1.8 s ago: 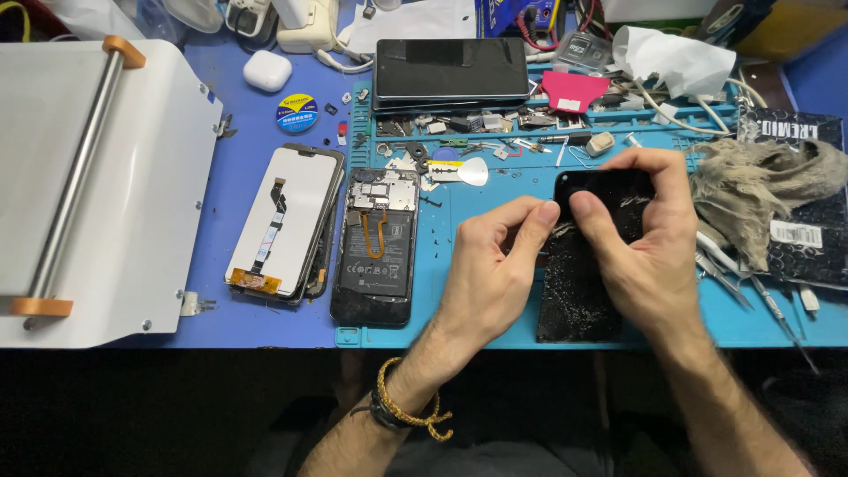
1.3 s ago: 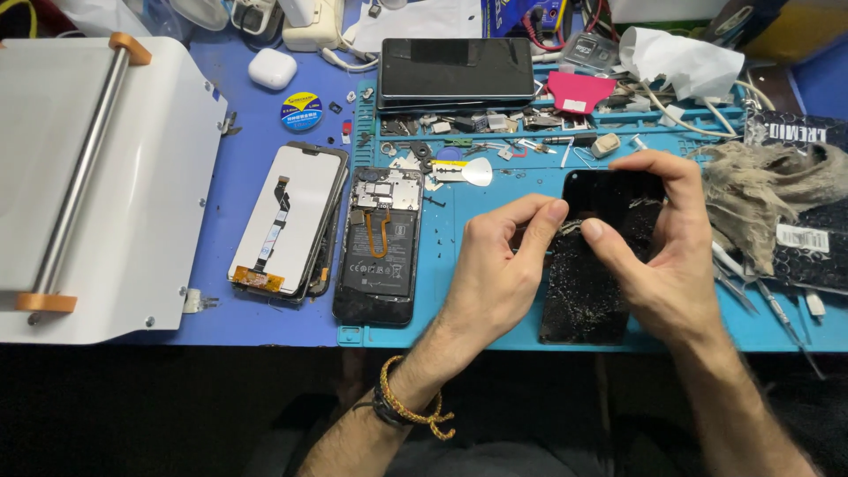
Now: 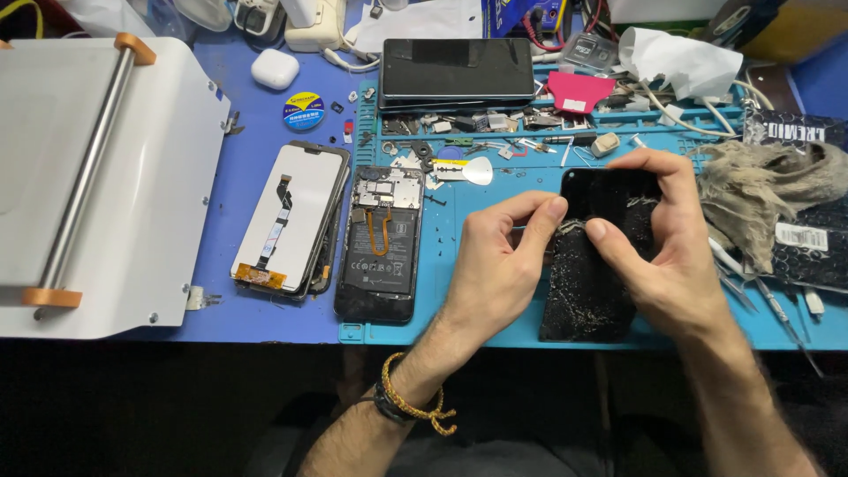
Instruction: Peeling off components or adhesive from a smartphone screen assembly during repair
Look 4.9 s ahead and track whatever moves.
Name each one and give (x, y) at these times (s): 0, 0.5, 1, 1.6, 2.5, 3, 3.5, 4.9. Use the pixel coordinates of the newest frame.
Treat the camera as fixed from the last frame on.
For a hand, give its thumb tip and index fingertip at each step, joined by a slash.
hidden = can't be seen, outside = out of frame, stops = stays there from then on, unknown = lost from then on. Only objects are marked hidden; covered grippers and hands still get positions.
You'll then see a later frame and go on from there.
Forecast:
left hand: (561, 202)/(570, 226) (562, 207)/(572, 221) (563, 205)/(572, 219) (560, 204)/(570, 221) (564, 209)/(575, 222) (565, 208)/(572, 227) (561, 205)/(571, 221) (579, 202)/(567, 237)
right hand: (594, 222)/(617, 167) (603, 207)/(618, 167) (595, 214)/(620, 165) (592, 229)/(620, 169) (600, 198)/(623, 168) (610, 212)/(623, 165) (589, 225)/(616, 166) (649, 174)/(650, 216)

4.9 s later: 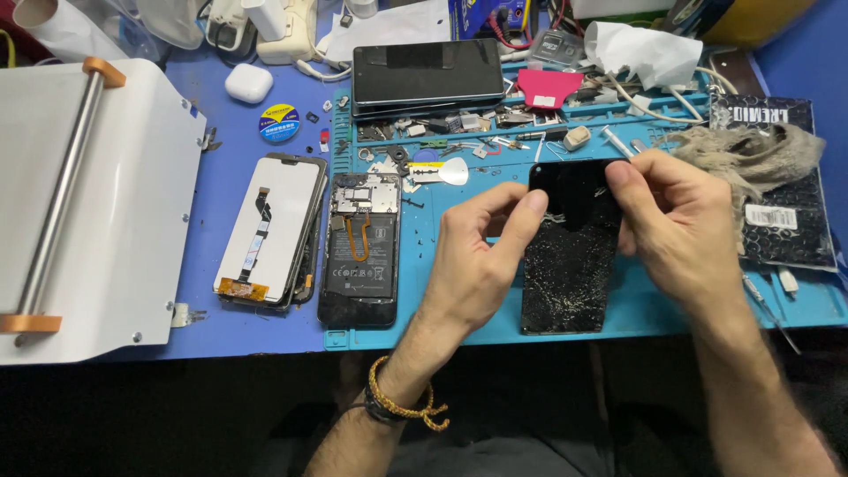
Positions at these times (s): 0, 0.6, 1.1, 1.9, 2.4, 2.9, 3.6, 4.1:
left hand: (541, 197)/(534, 231) (589, 178)/(569, 191) (598, 182)/(581, 185) (595, 179)/(584, 180) (599, 181)/(584, 181) stops
right hand: (612, 166)/(616, 206) (610, 202)/(602, 219) (619, 181)/(617, 204) (611, 208)/(607, 194) (614, 194)/(616, 199) (622, 180)/(620, 205) (622, 180)/(619, 206) (632, 192)/(623, 199)

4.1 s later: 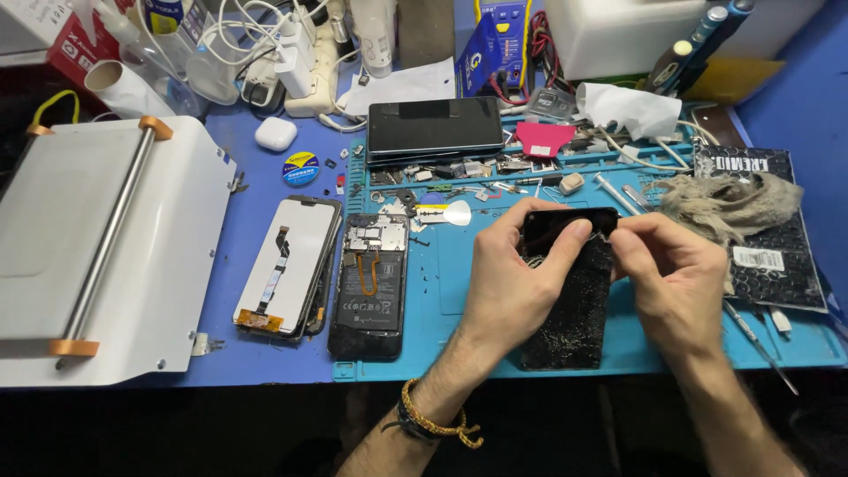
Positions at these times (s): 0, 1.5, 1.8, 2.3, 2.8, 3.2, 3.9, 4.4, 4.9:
left hand: (584, 225)/(576, 224) (591, 236)/(576, 227) (585, 249)/(577, 233) (588, 234)/(577, 219) (578, 219)/(573, 226) (583, 235)/(571, 223) (588, 234)/(576, 220) (572, 215)/(576, 230) (587, 243)/(576, 224)
right hand: (618, 232)/(611, 239) (623, 250)/(605, 234) (598, 227)/(608, 243) (621, 223)/(610, 243) (588, 248)/(597, 232) (606, 218)/(603, 241) (633, 243)/(604, 232) (595, 241)/(602, 237) (608, 217)/(607, 245)

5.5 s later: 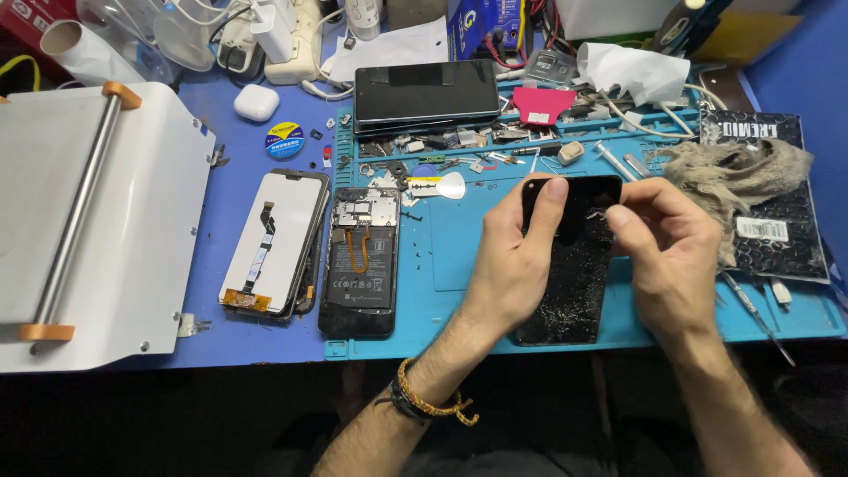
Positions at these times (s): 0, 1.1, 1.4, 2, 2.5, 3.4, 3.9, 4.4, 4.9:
left hand: (560, 184)/(572, 210) (560, 186)/(560, 227) (559, 186)/(559, 224) (557, 185)/(559, 225) (554, 183)/(555, 223) (561, 186)/(561, 222) (562, 186)/(567, 217) (563, 189)/(559, 219) (563, 187)/(559, 223)
right hand: (615, 209)/(609, 208) (619, 203)/(618, 217) (597, 208)/(605, 216) (591, 219)/(599, 210) (587, 216)/(599, 210) (605, 194)/(611, 221) (606, 210)/(608, 211) stops

